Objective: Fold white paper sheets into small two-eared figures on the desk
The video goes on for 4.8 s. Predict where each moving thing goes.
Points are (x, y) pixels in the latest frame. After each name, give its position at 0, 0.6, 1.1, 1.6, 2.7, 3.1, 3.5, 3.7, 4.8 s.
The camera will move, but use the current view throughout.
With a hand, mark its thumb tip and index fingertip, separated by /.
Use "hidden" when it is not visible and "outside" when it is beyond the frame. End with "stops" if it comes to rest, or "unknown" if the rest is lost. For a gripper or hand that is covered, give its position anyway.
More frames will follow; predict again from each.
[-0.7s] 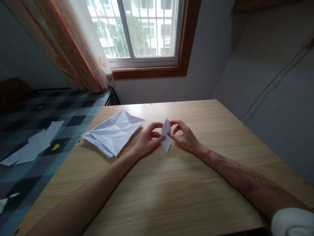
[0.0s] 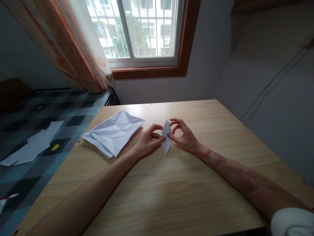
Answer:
left hand: (168, 139)/(164, 132) (169, 139)/(167, 133) (167, 138)/(164, 127) (164, 135)/(162, 134) (161, 133)/(162, 132) (165, 136)/(162, 126) (166, 135)/(164, 135) (166, 135)/(164, 135) (168, 138)/(167, 138)
right hand: (168, 135)/(170, 122) (167, 136)/(168, 129) (165, 137)/(166, 132) (165, 139)/(164, 134) (168, 135)/(168, 133) (170, 133)/(168, 133) (168, 136)/(169, 132) (167, 136)/(167, 133) (168, 139)/(166, 132)

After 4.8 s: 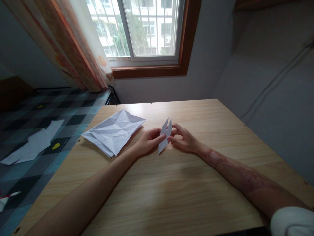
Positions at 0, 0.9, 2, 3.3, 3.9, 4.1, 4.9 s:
folded white paper figure: (165, 136) (165, 141) (165, 141) (165, 140) (165, 140) (165, 140) (165, 144)
left hand: (168, 137)/(168, 137) (168, 141)/(167, 143) (168, 142)/(168, 143) (169, 140)/(165, 142) (169, 139)/(165, 142) (169, 139)/(164, 142) (170, 142)/(159, 146)
right hand: (168, 139)/(166, 131) (174, 130)/(173, 129) (172, 130)/(174, 130) (173, 127)/(175, 126) (174, 126)/(173, 131) (173, 128)/(175, 134) (172, 128)/(173, 133)

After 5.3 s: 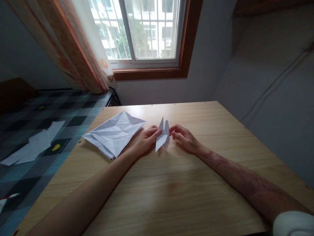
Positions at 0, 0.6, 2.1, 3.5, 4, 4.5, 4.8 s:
folded white paper figure: (163, 136) (166, 133) (164, 133) (165, 132) (169, 136) (169, 137) (171, 134)
left hand: (163, 131)/(161, 140) (164, 134)/(163, 135) (161, 135)/(161, 135) (160, 134)/(162, 135) (164, 137)/(165, 138) (158, 133)/(162, 130) (158, 134)/(160, 133)
right hand: (172, 133)/(170, 134) (169, 136)/(167, 139) (171, 134)/(170, 132) (174, 133)/(170, 133) (171, 136)/(167, 129) (171, 133)/(171, 133) (173, 128)/(175, 130)

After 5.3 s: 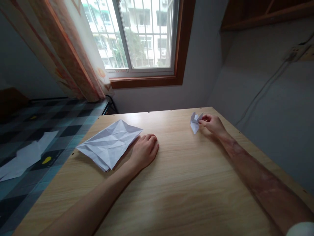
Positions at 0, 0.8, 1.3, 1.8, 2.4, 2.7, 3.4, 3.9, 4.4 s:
folded white paper figure: (195, 123) (209, 123) stops
creased white paper sheet: (112, 141) (112, 141) (112, 141) (112, 141) (112, 141) (113, 142) (130, 135) (147, 138) (157, 139)
left hand: (158, 143)/(158, 143) (158, 144)/(158, 143) (158, 144)/(158, 143) (159, 145)/(158, 143) (151, 139)/(148, 125) (135, 141)/(130, 132) (142, 134)/(140, 135) (149, 141)/(147, 138) (162, 154)/(162, 149)
right hand: (199, 121)/(199, 121) (213, 122)/(213, 120) (221, 113)/(224, 112) (174, 145)/(170, 135) (173, 147)/(168, 135) (173, 147)/(168, 135) (173, 146)/(169, 135) (174, 144)/(170, 135) (175, 139)/(175, 129)

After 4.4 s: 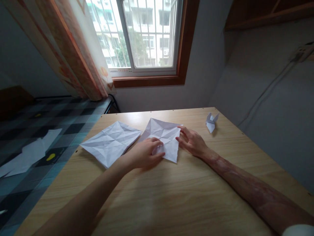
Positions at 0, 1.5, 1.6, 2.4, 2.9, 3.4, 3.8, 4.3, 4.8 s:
left hand: (165, 153)/(165, 148) (141, 142)/(145, 138) (140, 142)/(144, 139) (142, 138)/(146, 142) (143, 147)/(147, 146) (149, 143)/(141, 149) (150, 141)/(146, 143) (160, 150)/(165, 142) (165, 152)/(161, 136)
right hand: (178, 138)/(177, 128) (181, 140)/(174, 135) (180, 140)/(174, 136) (180, 143)/(171, 138) (180, 153)/(170, 146) (178, 144)/(188, 151) (178, 140)/(176, 136) (178, 144)/(169, 133) (175, 147)/(172, 132)

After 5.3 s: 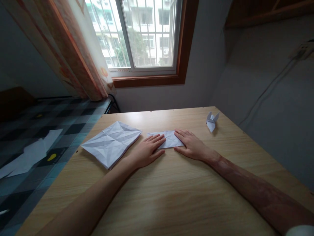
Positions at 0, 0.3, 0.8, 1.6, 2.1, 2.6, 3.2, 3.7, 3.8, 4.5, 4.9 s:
left hand: (164, 151)/(167, 140) (163, 147)/(166, 145) (161, 146)/(164, 144) (159, 142)/(161, 130) (166, 153)/(165, 147) (159, 141)/(160, 141) (161, 139)/(156, 148) (165, 151)/(169, 146) (166, 164)/(170, 146) (165, 164)/(165, 166) (161, 149)/(161, 151)
right hand: (175, 148)/(172, 133) (175, 150)/(171, 137) (179, 137)/(179, 141) (180, 138)/(178, 130) (181, 139)/(178, 135) (182, 134)/(181, 125) (178, 139)/(177, 126) (179, 143)/(172, 143) (179, 143)/(173, 143) (179, 142)/(174, 142) (178, 143)/(171, 144)

